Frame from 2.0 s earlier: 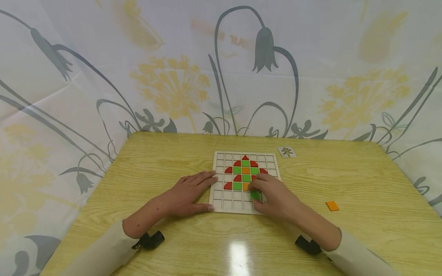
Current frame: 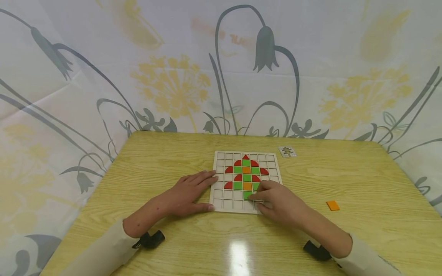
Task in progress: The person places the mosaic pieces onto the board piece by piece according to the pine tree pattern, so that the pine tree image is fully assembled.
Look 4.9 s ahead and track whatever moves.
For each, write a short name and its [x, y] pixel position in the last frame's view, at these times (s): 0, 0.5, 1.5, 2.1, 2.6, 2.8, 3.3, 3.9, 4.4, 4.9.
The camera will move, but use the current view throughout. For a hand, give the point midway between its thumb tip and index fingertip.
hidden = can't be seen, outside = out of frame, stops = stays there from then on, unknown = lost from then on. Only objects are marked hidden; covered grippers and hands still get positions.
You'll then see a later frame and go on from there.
right hand: [254, 202] [253, 201] [258, 196] [294, 196] [319, 196] [326, 199] [333, 207] [332, 206] [324, 205] [322, 207]

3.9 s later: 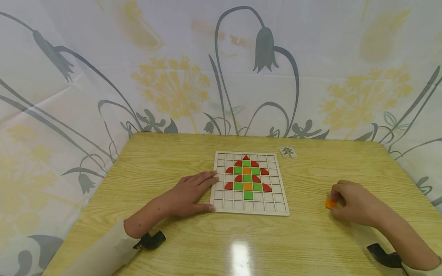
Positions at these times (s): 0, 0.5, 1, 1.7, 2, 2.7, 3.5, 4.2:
orange square mosaic tile: [331, 204] [330, 204] [326, 206] [302, 201] [290, 201] [259, 200] [248, 203] [248, 206]
right hand: [332, 206] [325, 205] [323, 208] [303, 200] [289, 198] [261, 199] [250, 201] [251, 205]

